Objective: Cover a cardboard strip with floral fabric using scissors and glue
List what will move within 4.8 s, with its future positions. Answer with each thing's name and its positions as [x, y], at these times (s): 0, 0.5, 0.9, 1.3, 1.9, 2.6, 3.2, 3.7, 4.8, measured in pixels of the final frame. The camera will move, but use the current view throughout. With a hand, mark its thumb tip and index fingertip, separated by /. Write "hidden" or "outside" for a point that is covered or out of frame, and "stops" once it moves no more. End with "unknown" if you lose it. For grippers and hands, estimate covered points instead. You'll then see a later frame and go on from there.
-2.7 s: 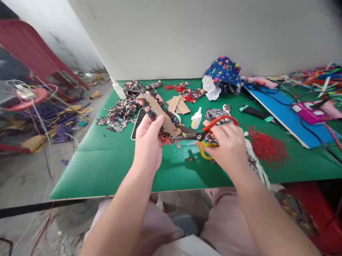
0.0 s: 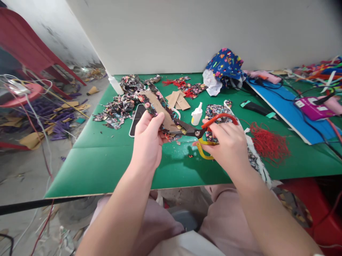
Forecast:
cardboard strip wrapped in floral fabric: [160, 111] [160, 112] [160, 110] [161, 111] [172, 117] [194, 141] [181, 153] [180, 155] [181, 157]
scissors with red and yellow handles: [202, 133] [202, 133] [203, 133] [210, 128] [213, 131] [236, 126] [231, 141] [229, 145] [229, 145]
left hand: [165, 115]/[166, 108] [166, 115]/[166, 110] [167, 116]/[168, 109] [165, 114]/[166, 108] [175, 119]/[178, 112] [193, 141]/[194, 141] [195, 152]/[197, 142] [195, 158]/[198, 151] [197, 155]/[198, 149]
right hand: [198, 140]/[205, 126] [203, 137]/[206, 126] [210, 134]/[208, 132] [201, 134]/[211, 135] [197, 139]/[201, 137] [209, 130]/[214, 129] [218, 154]/[235, 138] [222, 155]/[237, 140] [232, 147]/[250, 148]

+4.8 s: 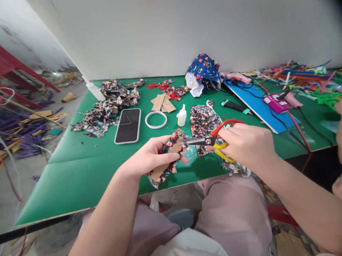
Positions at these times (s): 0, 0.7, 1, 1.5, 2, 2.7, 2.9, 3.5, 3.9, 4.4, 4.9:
cardboard strip wrapped in floral fabric: [168, 158] [158, 142] [151, 143] [148, 147] [153, 146] [173, 144] [174, 145] [170, 152] [168, 154] [133, 132] [142, 131]
scissors with red and yellow handles: [212, 142] [204, 136] [199, 144] [203, 135] [202, 135] stops
left hand: [182, 155]/[183, 149] [169, 142]/[171, 137] [164, 133]/[169, 140] [157, 127]/[167, 132] [153, 122]/[167, 136] [181, 137]/[185, 141] [181, 139]/[186, 146] [181, 141]/[185, 150] [180, 141]/[182, 151] [132, 117]/[142, 116] [136, 120]/[144, 118]
right hand: [213, 143]/[228, 142] [199, 146]/[211, 138] [197, 154]/[205, 144] [205, 139]/[206, 133] [183, 133]/[183, 130] [176, 130]/[174, 129] [177, 134]/[170, 129] [177, 145]/[168, 125] [175, 150]/[170, 126] [178, 157]/[183, 167] [169, 145]/[163, 146]

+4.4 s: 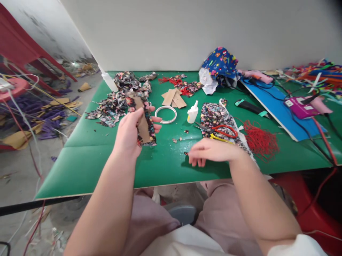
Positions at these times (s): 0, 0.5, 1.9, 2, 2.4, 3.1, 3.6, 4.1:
cardboard strip wrapped in floral fabric: [143, 124] [152, 124] [170, 151] stops
small white glue bottle with yellow label: [193, 113] [193, 113] [193, 113] [192, 113] [197, 111] [200, 131] [201, 134] [200, 131]
left hand: [145, 109]/[154, 108] [148, 112]/[155, 111] [194, 169]/[189, 148] [195, 168]/[191, 149] [194, 172]/[199, 158] [202, 196]/[213, 188] [216, 223]/[214, 220] [190, 169]/[194, 162]
right hand: [187, 154]/[190, 165] [178, 141]/[172, 142] [194, 117]/[202, 102] [190, 117]/[198, 100] [194, 113]/[193, 105] [198, 122]/[205, 124] [201, 121]/[205, 124] [193, 126]/[196, 129]

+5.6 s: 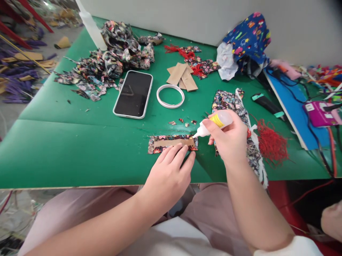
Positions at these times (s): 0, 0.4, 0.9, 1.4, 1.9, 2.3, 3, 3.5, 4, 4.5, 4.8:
small white glue bottle with yellow label: [214, 123] [220, 127] [219, 119] [213, 122] [211, 126] [212, 123] [213, 122] [213, 121] [213, 123] [211, 126] [208, 129]
right hand: [202, 121]/[210, 119] [204, 121]/[218, 121] [216, 114]/[221, 108] [207, 115]/[215, 114] [204, 117]/[210, 118] [205, 114]/[214, 115] [208, 114]/[215, 114] [204, 116]/[215, 114] [205, 118]/[214, 117] [203, 120]/[210, 120] [199, 123]/[206, 123]

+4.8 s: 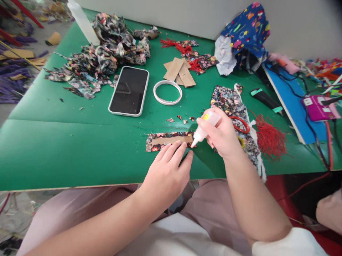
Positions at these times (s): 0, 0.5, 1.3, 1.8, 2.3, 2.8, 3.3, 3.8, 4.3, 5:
small white glue bottle with yellow label: [206, 126] [210, 122] [212, 127] [210, 130] [210, 130] [211, 124] [210, 125] [213, 124] [209, 122] [218, 115]
right hand: [197, 120]/[205, 119] [201, 117]/[209, 117] [198, 130]/[206, 122] [196, 135]/[206, 124] [196, 135]/[205, 125] [198, 127]/[208, 118] [196, 128]/[207, 119] [200, 125]/[211, 117] [196, 125]/[207, 116] [213, 111]/[217, 106]

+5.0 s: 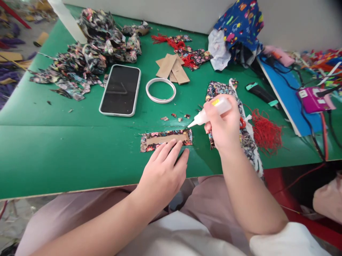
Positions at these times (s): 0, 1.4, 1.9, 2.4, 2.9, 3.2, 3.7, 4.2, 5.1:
small white glue bottle with yellow label: [212, 112] [207, 116] [204, 123] [206, 128] [207, 130] [207, 131] [208, 126] [210, 122] [204, 122]
right hand: [206, 107]/[211, 102] [195, 114]/[204, 110] [189, 125]/[198, 117] [191, 131]/[201, 122] [191, 136]/[200, 126] [192, 136]/[201, 127] [193, 129]/[204, 120] [196, 123]/[206, 115] [190, 124]/[200, 117]

